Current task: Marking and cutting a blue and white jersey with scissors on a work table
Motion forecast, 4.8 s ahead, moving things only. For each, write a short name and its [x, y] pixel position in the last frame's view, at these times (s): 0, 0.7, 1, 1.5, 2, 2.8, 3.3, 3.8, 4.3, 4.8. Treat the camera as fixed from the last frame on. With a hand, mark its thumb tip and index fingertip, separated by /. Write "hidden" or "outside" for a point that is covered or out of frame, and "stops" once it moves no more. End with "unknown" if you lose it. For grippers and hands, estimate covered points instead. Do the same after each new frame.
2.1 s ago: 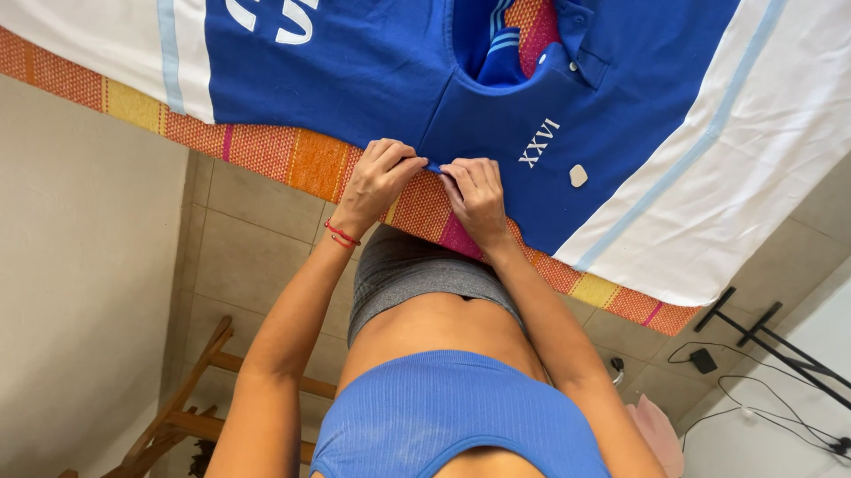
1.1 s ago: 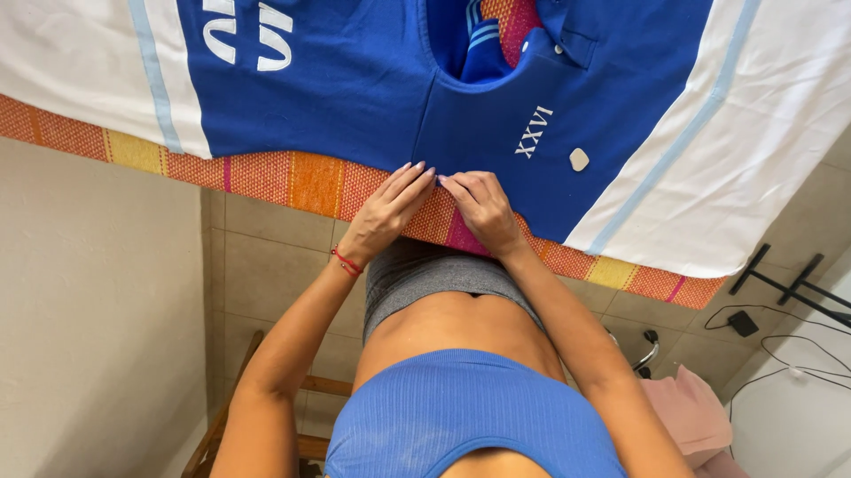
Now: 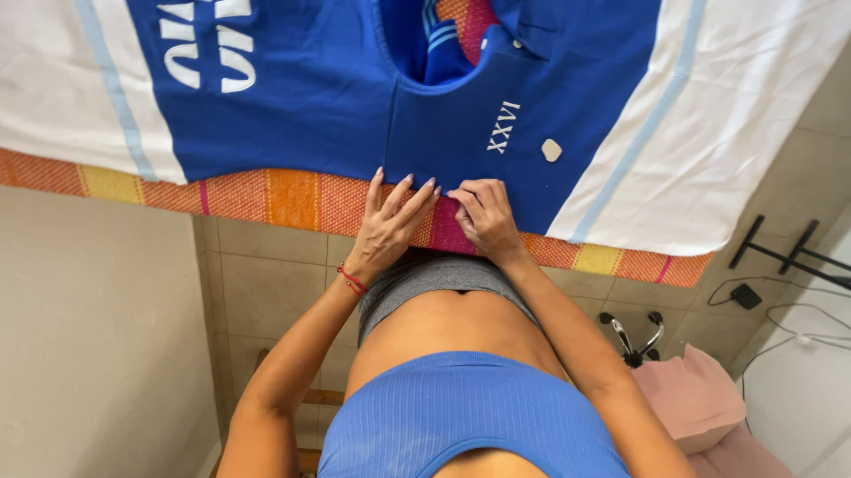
blue and white jersey: [396, 77] [394, 77] [395, 78] [395, 77] [394, 79] [389, 82] [391, 81] [390, 79] [392, 74] [390, 51]
left hand: [417, 207]/[440, 190] [457, 215]/[473, 193] [455, 214]/[480, 194] [469, 199]/[493, 190] [463, 201]/[475, 185] [490, 196]/[487, 196] [493, 204]/[493, 204] [458, 206]/[470, 197] [494, 229]/[522, 208] [517, 254]/[539, 233]
right hand: [466, 197]/[451, 192] [486, 213]/[478, 206] [499, 205]/[498, 194] [503, 204]/[501, 196] [502, 205]/[501, 199] [499, 195]/[503, 194] [509, 208]/[502, 206] [516, 215]/[503, 209] [525, 235]/[515, 222] [593, 139]/[582, 134]

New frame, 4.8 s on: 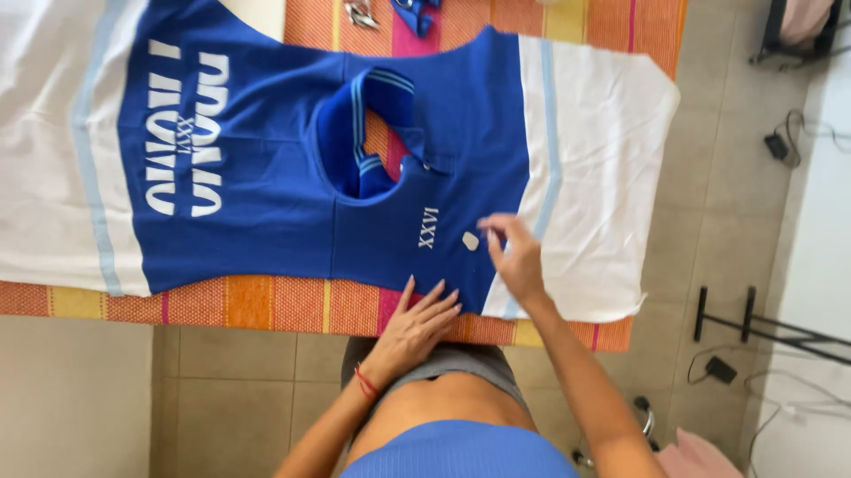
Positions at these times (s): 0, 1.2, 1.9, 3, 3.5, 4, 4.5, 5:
blue fabric scrap: hidden outside [440, 295] [398, 267] [394, 267] [394, 273] [401, 262] [391, 268]
left hand: [449, 329]/[464, 307] [314, 213]/[310, 180] [391, 304]/[379, 276] [342, 258]/[335, 239] [340, 256]/[345, 251] [319, 256]/[331, 249] [336, 256]/[339, 253] [330, 262]/[324, 242]
right hand: [489, 228]/[479, 225] outside [512, 287]/[517, 281] [447, 295]/[457, 294] [442, 284]/[446, 278] [465, 283]/[461, 274] [464, 277]/[466, 275] [469, 282]/[469, 274]

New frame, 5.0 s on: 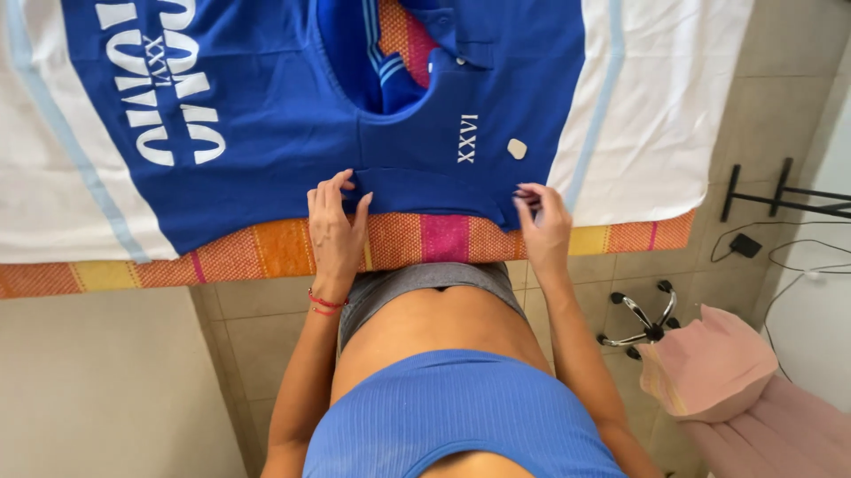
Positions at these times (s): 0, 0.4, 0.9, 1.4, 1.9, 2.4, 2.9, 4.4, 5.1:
blue fabric scrap: [432, 193] [430, 188] [436, 191] [434, 191] [447, 191] [456, 193] [444, 193] stops
left hand: [362, 194]/[352, 172] [373, 191]/[353, 165] [378, 190]/[357, 171] [376, 188]/[353, 172] [436, 214]/[451, 192] [423, 213]/[456, 185] [429, 206]/[437, 199] [414, 211]/[421, 208] [443, 233]/[453, 213]
right hand: [519, 197]/[520, 188] [489, 209]/[500, 206] [493, 213]/[504, 211] [494, 221]/[507, 210] [507, 221]/[512, 214] [477, 214]/[488, 205] [460, 211]/[465, 188] [485, 208]/[493, 190] [488, 211]/[500, 191]

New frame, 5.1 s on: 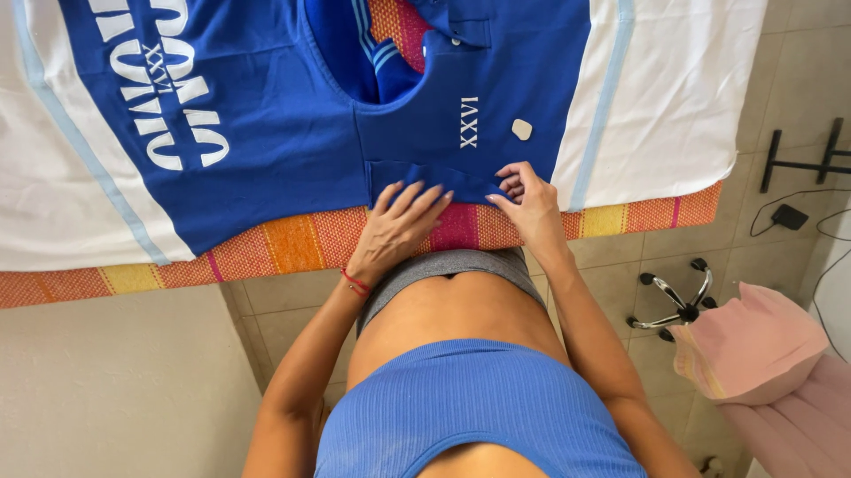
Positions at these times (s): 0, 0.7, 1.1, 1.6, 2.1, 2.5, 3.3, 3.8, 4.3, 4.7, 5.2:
blue fabric scrap: [443, 183] [442, 185] [441, 184] [427, 180] [420, 180] [419, 181] [441, 189] stops
metal scissors: hidden hidden hidden hidden hidden hidden outside outside outside outside [541, 234]
left hand: [443, 221]/[451, 201] [469, 228]/[488, 196] [468, 230]/[486, 198] [368, 194]/[359, 178] [366, 181]/[349, 179] [370, 184]/[353, 182] [376, 228]/[368, 202] [371, 234]/[349, 208] [372, 235]/[348, 207] [340, 210]/[316, 173] [539, 252]/[557, 195]
right hand: [490, 197]/[500, 175] [511, 208]/[518, 175] [514, 209]/[521, 179] [453, 189]/[451, 180] [424, 192]/[415, 177] [423, 192]/[415, 177] outside outside outside outside [532, 221]/[541, 220]

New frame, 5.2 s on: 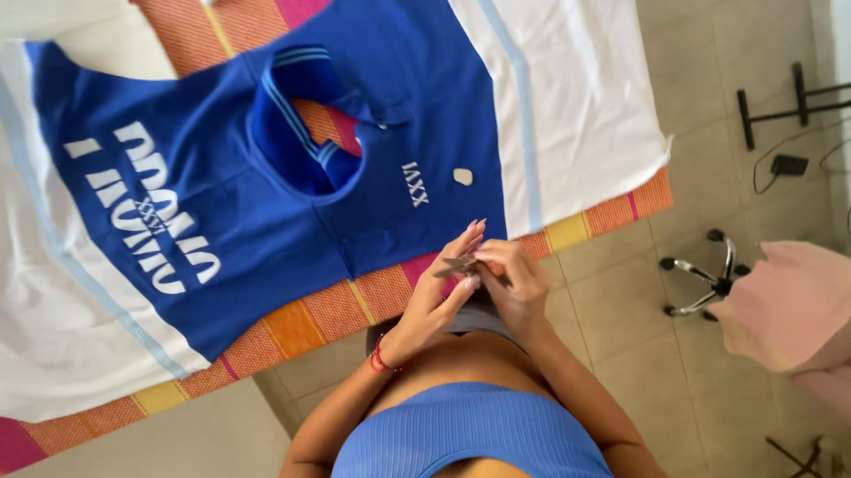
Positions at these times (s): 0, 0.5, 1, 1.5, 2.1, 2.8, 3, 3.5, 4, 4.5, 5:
metal scissors: [463, 267] [527, 299] [524, 285] [528, 291] [510, 279] [512, 282] [510, 278] [502, 272] [494, 266] [484, 260] [477, 260]
blue and white jersey: [293, 179] [293, 179] [293, 179] [298, 187] [304, 189] [306, 191] [308, 191] [311, 193] [314, 193] stops
left hand: [475, 281]/[476, 228] [502, 289]/[503, 280] [477, 269]/[478, 256] [483, 248]/[481, 250] [485, 255]/[481, 253] [483, 255]/[482, 255] [481, 256]/[482, 255] stops
right hand: [467, 254]/[474, 252] [527, 327]/[520, 294] [508, 306]/[504, 288] [514, 313]/[512, 298] [501, 301]/[501, 287] [506, 299]/[510, 293] [504, 293]/[507, 289] [502, 289]/[505, 284] [496, 281]/[500, 276] [490, 276]/[495, 270] [486, 275]/[493, 269]

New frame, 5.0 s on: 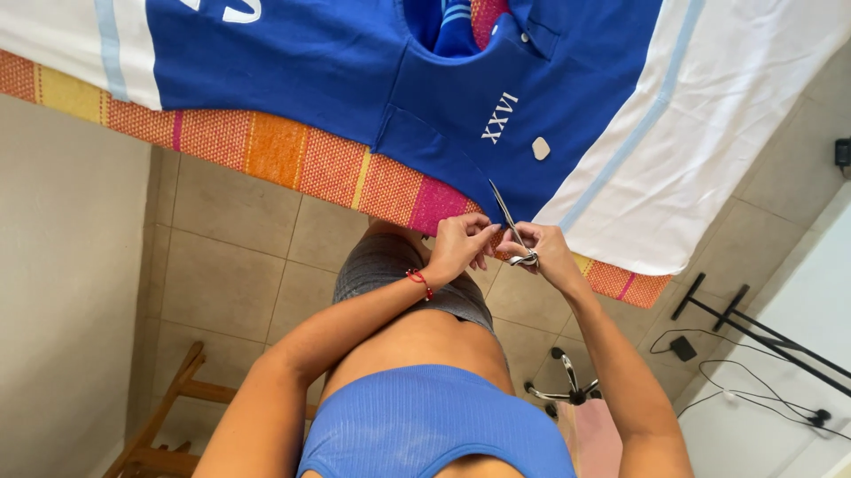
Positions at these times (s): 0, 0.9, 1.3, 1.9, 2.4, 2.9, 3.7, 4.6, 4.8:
blue fabric scrap: [435, 155] [435, 156] [434, 158] [432, 156] [429, 152] [419, 151] [409, 145] [405, 142] [402, 142]
metal scissors: [511, 224] [504, 206] [498, 196] [493, 188] [486, 178] [485, 176] [479, 166] [467, 155] [463, 153]
blue and white jersey: [403, 48] [401, 45] [399, 46] [399, 46] [395, 44] [383, 26] [370, 18] [365, 14] [365, 13]
left hand: [497, 228]/[497, 229] [495, 230]/[496, 229] [493, 231]/[497, 229] [492, 230]/[495, 228] [491, 229]/[494, 229] [423, 171]/[427, 136] [422, 181]/[413, 134] stops
right hand: [496, 245]/[503, 244] [489, 232]/[499, 231] [485, 221]/[495, 219] [483, 213]/[489, 209] [477, 204]/[485, 200] [476, 203]/[483, 199] [470, 196]/[477, 190] [460, 186]/[467, 180] [457, 181]/[464, 176]

